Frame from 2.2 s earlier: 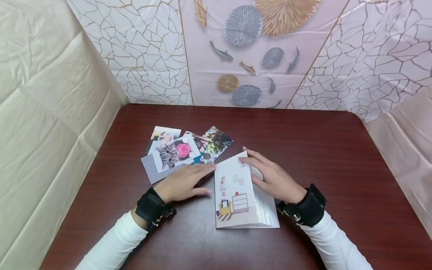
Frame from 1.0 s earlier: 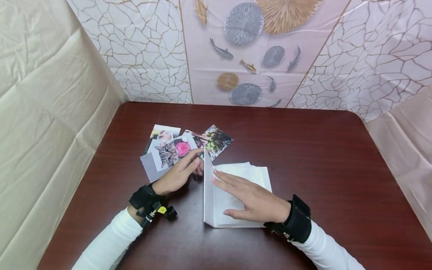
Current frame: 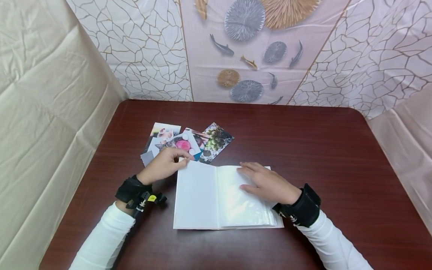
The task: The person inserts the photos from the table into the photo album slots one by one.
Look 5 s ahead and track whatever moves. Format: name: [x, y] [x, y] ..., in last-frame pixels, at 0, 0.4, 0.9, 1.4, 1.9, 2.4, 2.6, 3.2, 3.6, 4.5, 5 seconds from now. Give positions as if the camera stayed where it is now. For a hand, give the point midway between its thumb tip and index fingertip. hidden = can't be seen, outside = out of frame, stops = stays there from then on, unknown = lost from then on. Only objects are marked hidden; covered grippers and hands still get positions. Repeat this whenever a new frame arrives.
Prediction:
left hand: [196, 160] [198, 171] [200, 171] [193, 162] [174, 149] [171, 151] [170, 149] [169, 150] [168, 149] [163, 136] [176, 139]

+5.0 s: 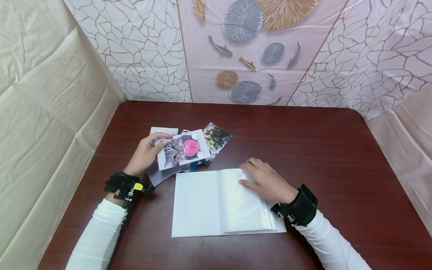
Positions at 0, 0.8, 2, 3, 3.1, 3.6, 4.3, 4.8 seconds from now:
photo of tabby cat with pink ball: [183, 149] [192, 151] [211, 152] [216, 143] [217, 143] [222, 143] [227, 144] [231, 145]
left hand: [175, 139] [185, 142] [196, 147] [205, 128] [207, 127] [213, 126] [221, 125] [224, 124]
right hand: [243, 174] [244, 175] [250, 174] [248, 170] [249, 170] [249, 169] [251, 168] [252, 165]

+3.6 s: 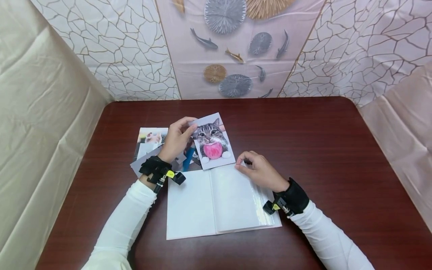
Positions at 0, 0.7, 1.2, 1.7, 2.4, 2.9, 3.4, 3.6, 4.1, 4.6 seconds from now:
photo of tabby cat with pink ball: [211, 141] [217, 141] [221, 143] [220, 144] [221, 141] [221, 142] [222, 143] [222, 145] [223, 142] [223, 141]
left hand: [202, 123] [210, 122] [214, 121] [211, 130] [211, 127] [211, 128] [213, 129] [213, 131] [214, 126] [214, 124]
right hand: [241, 166] [243, 164] [244, 162] [242, 159] stops

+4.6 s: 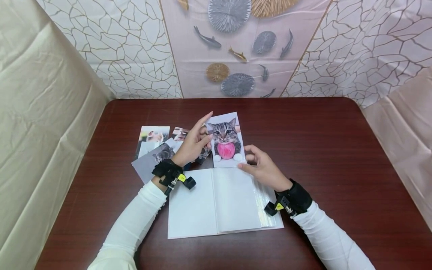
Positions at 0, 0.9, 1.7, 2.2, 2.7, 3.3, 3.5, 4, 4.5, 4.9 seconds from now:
photo of tabby cat with pink ball: [225, 140] [225, 140] [226, 141] [226, 140] [227, 141] [226, 142] [226, 142] [227, 146] [227, 149] [228, 153]
left hand: [217, 124] [216, 123] [217, 125] [218, 144] [217, 147] [217, 130] [218, 131] [218, 132] [218, 135] [218, 137]

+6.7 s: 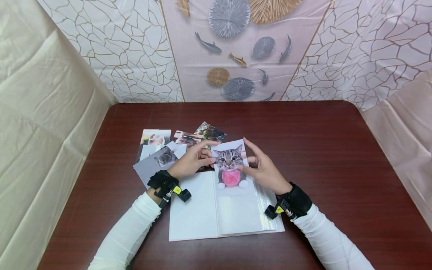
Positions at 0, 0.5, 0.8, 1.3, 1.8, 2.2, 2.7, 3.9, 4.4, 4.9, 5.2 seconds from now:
photo of tabby cat with pink ball: [230, 168] [231, 171] [231, 174] [232, 177] [233, 180] [233, 183] [234, 187] [235, 195] [235, 195] [230, 195] [223, 195]
left hand: [221, 151] [222, 154] [222, 156] [222, 157] [222, 159] [222, 160] [223, 163] [225, 167] [226, 168] [225, 168] [221, 168]
right hand: [245, 153] [245, 154] [244, 156] [245, 157] [245, 159] [245, 160] [246, 161] [246, 166] [245, 164] [240, 162] [235, 166]

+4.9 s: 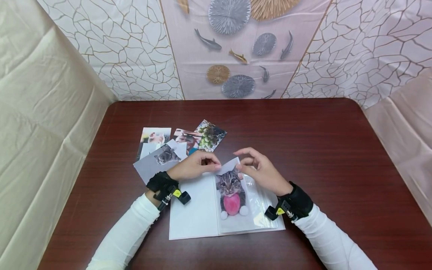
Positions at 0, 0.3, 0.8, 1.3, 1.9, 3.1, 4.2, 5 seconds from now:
gray photo of gray cat: [159, 160] [159, 160] [159, 160] [159, 160] [159, 160] [159, 164] [156, 158] [178, 168]
left hand: [225, 167] [222, 166] [212, 159] [205, 159] [198, 173] [148, 161] [146, 156] [168, 160]
right hand: [240, 161] [235, 165] [232, 175] [232, 178] [232, 178] [233, 177] stops

